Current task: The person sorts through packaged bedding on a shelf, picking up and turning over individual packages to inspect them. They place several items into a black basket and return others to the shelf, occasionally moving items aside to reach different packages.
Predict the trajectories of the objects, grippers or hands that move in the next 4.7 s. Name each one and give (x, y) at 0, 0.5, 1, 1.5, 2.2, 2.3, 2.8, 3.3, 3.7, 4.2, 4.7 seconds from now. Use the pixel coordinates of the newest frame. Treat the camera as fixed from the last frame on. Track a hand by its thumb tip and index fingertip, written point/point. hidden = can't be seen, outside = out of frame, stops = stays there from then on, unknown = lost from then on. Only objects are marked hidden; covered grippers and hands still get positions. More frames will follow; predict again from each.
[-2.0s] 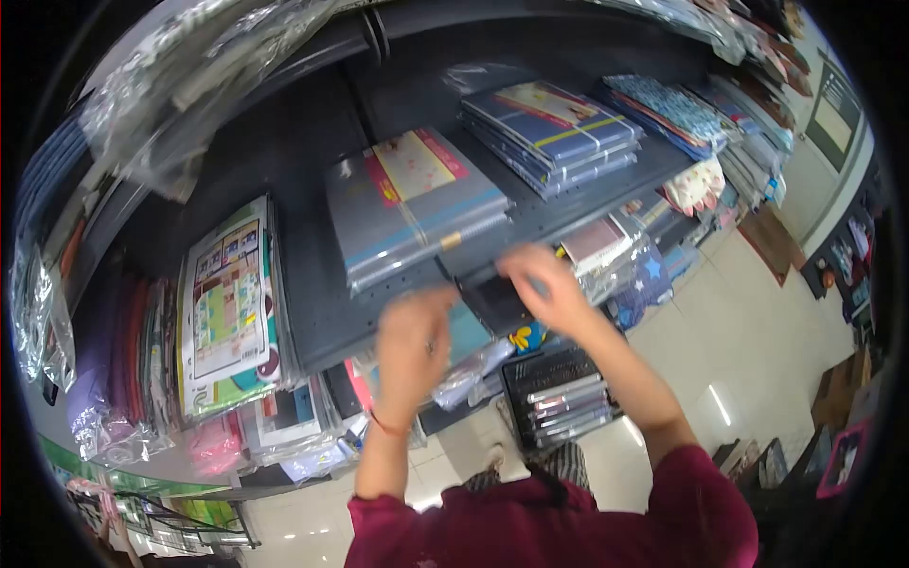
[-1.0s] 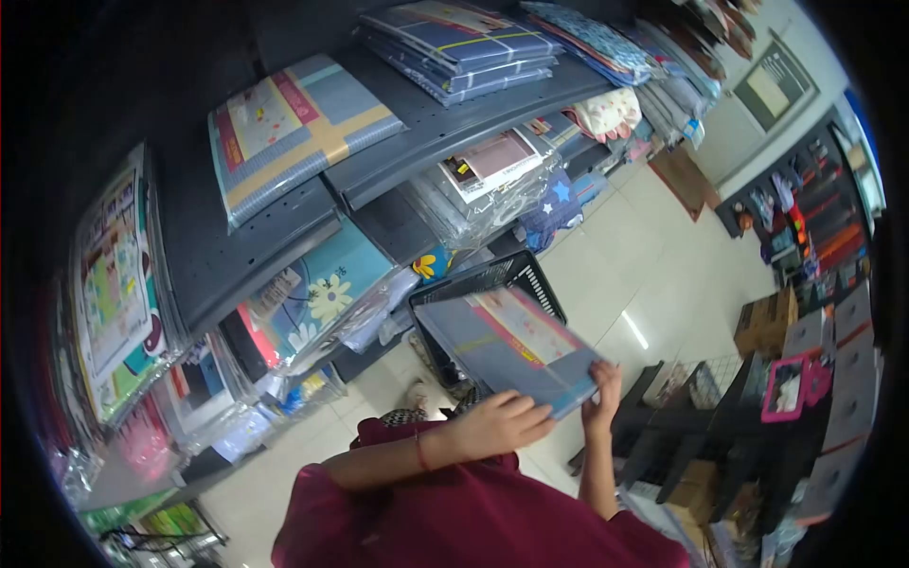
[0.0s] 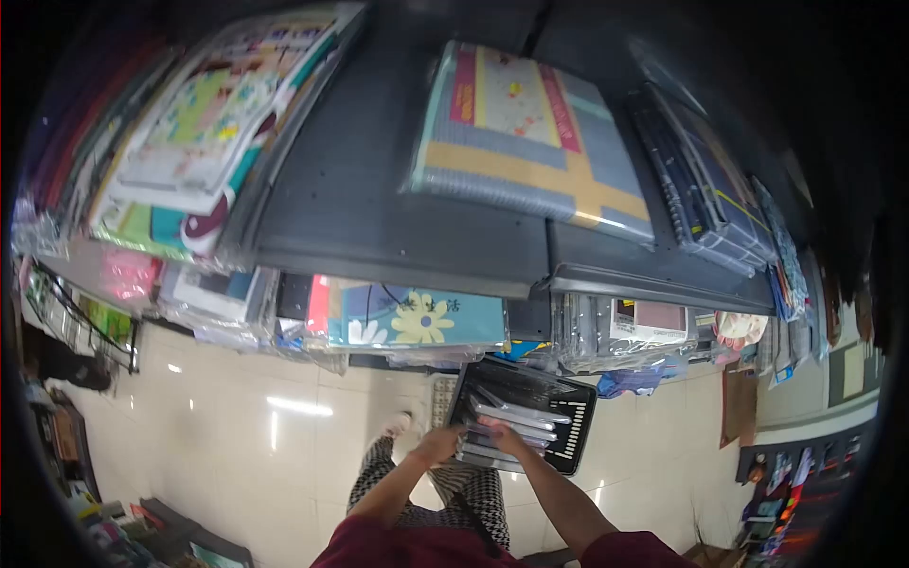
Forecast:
gray-blue bedding package with thin stripes: (490, 420) (521, 414) stops
light blue bedding package with tan bands: (523, 139) (531, 133) (562, 244) (576, 542) (540, 398) (524, 400) (540, 408) stops
navy checked bedding package with yellow stripe: (706, 163) (706, 163) (706, 163) (706, 163) (706, 163) (706, 163) (706, 163) (719, 189) (704, 200) (699, 467) (602, 447)
left hand: (453, 443)/(463, 433) (415, 408)/(433, 393) (483, 405)/(568, 366) outside (498, 401)/(512, 390) (484, 404)/(500, 386) (523, 456)/(544, 427) (731, 273)/(768, 249) (736, 302)/(761, 284) (678, 547)/(701, 536) (594, 500)/(612, 476)
right hand: (491, 440)/(490, 422) (616, 249)/(626, 218) (613, 392)/(638, 369) outside (554, 420)/(559, 405) (536, 423)/(546, 402) (506, 514)/(506, 503) (669, 449)/(692, 430) (761, 299)/(780, 275) (752, 472)/(756, 468) (635, 442)/(627, 438)

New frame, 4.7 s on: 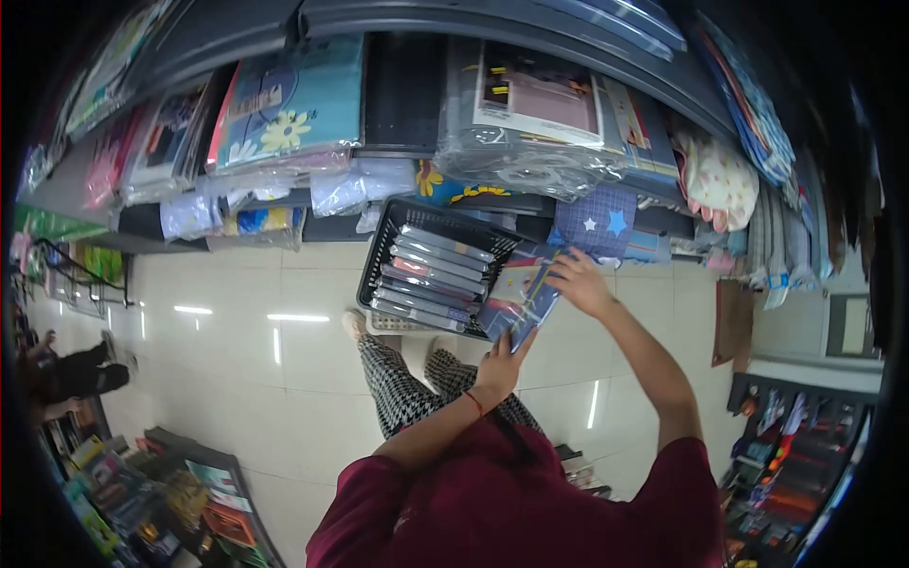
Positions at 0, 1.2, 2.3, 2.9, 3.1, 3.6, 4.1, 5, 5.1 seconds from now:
navy checked bedding package: (611, 14) (611, 14) (611, 14) outside outside (590, 77) (617, 282) (531, 289) (533, 283)
left hand: (513, 363)/(530, 329) (472, 360)/(475, 337) (534, 124)/(570, 82) outside outside (563, 241)/(636, 202) (709, 432)/(767, 421) (547, 339)/(543, 296) (553, 338)/(549, 297)
right hand: (561, 288)/(549, 281) (511, 314)/(525, 308) (641, 47)/(660, 17) (629, 27)/outside (634, 36)/(652, 4) (688, 223)/(711, 172) (653, 373)/(672, 358) (547, 344)/(558, 329) (553, 342)/(563, 326)

